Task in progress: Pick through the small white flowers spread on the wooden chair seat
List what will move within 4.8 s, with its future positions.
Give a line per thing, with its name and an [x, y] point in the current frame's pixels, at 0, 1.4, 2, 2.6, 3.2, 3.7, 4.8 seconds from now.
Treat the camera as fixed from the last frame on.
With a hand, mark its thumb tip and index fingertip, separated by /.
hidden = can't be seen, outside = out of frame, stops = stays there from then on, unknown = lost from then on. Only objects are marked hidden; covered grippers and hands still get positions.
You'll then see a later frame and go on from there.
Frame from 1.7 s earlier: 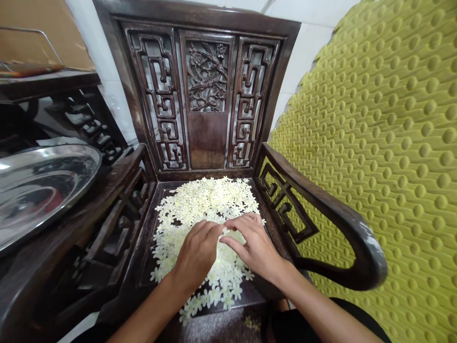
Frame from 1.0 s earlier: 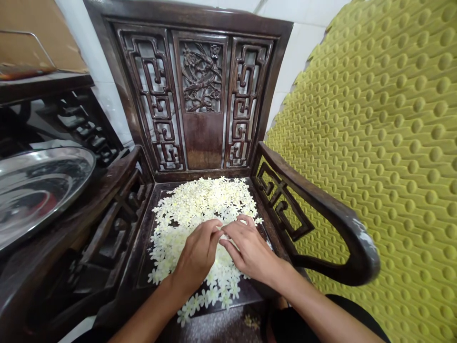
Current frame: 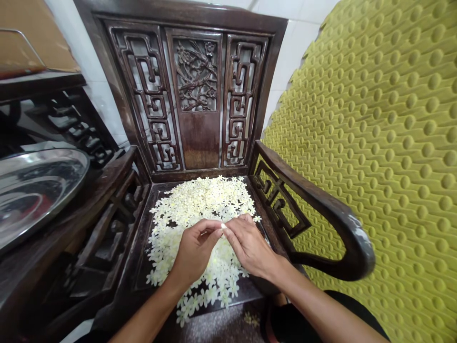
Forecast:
right hand: [226, 229]/[227, 239] [228, 224]/[232, 241] [222, 229]/[220, 237] [226, 222]/[235, 243] [223, 226]/[219, 230] [225, 225]/[232, 242] [220, 230]/[221, 231]

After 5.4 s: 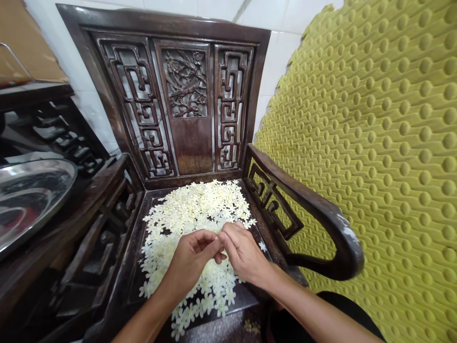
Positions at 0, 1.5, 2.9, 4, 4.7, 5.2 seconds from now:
left hand: [223, 238]/[224, 250] [212, 241]/[217, 243] [213, 236]/[217, 230] [218, 241]/[219, 245] [211, 239]/[219, 241] [219, 236]/[217, 235]
right hand: [220, 233]/[225, 249] [217, 227]/[216, 249] [217, 229]/[215, 238] [222, 221]/[224, 247] [216, 227]/[214, 237] [215, 232]/[217, 242]

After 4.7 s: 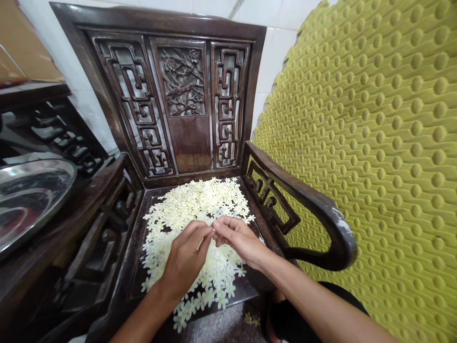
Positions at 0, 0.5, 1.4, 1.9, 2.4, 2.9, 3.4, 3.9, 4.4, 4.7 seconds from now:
small stack of white flowers: [213, 228] [214, 229] [215, 226] [217, 224] [216, 224] [216, 223] [215, 225] [220, 218] [215, 225] [214, 223]
left hand: [210, 234]/[218, 236] [218, 231]/[216, 231] [209, 227]/[212, 227] [216, 230]/[209, 223] [219, 233]/[213, 228] [217, 231]/[215, 229] [215, 230]/[215, 233] [212, 230]/[212, 233] [213, 229]/[213, 227] [213, 229]/[213, 228]
right hand: [214, 222]/[213, 233] [214, 228]/[215, 237] [218, 220]/[212, 228] [219, 217]/[221, 228] [220, 218]/[224, 229] [220, 217]/[223, 229] [218, 221]/[212, 223] [224, 212]/[222, 215] [218, 222]/[214, 224] [218, 226]/[213, 226]

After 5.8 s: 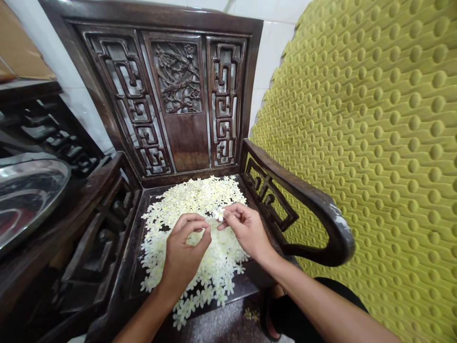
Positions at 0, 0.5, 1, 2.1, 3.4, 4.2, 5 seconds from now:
small stack of white flowers: [219, 214] [212, 224] [217, 216] [212, 223] stops
right hand: [224, 211]/[222, 215] [216, 225]/[211, 226] [223, 215]/[220, 218] [216, 226]/[210, 227] [218, 222]/[214, 225] [219, 223]/[216, 228] [216, 225]/[212, 229]

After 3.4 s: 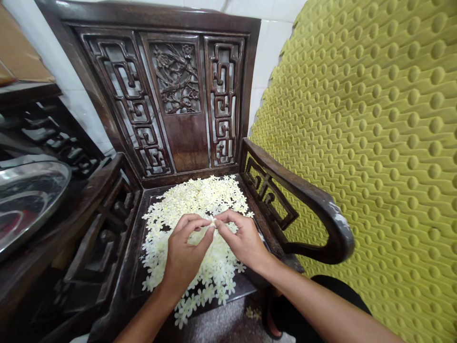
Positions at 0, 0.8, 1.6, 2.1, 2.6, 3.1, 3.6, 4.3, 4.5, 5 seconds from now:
small stack of white flowers: [213, 222] [214, 225] [212, 224] [214, 220] [213, 224] [212, 227] [216, 218] [212, 224] [211, 226] [219, 214]
right hand: [218, 221]/[214, 225] [219, 223]/[216, 228] [216, 224]/[212, 229] [221, 221]/[218, 225] [218, 225]/[214, 229] [215, 226]/[212, 231] [223, 218]/[220, 222] [216, 224]/[213, 229] [216, 225]/[213, 230] [225, 212]/[223, 216]

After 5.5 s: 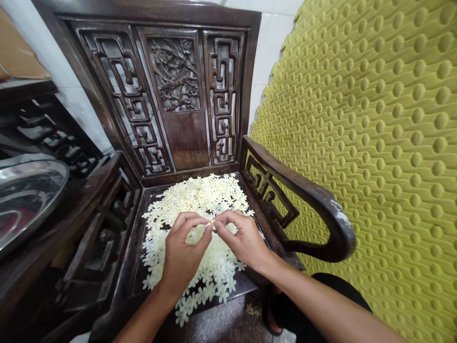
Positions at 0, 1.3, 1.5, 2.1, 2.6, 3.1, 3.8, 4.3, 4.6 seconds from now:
small stack of white flowers: [212, 222] [220, 213] [220, 213] [211, 225] [211, 224] [213, 226] [218, 214] [213, 220] [215, 224]
left hand: [210, 225]/[211, 225] [205, 225]/[207, 226] [205, 224]/[206, 226] [210, 225]/[211, 229] [211, 226]/[211, 230] [212, 225]/[212, 229] [201, 222]/[196, 215] [201, 218]/[204, 221] [211, 227]/[213, 225]
right hand: [216, 222]/[213, 228] [228, 213]/[225, 217] [229, 213]/[226, 217] [215, 225]/[211, 228] [215, 226]/[212, 228] [216, 226]/[214, 228] [227, 216]/[225, 218] [222, 217]/[221, 221] [219, 220]/[217, 223]

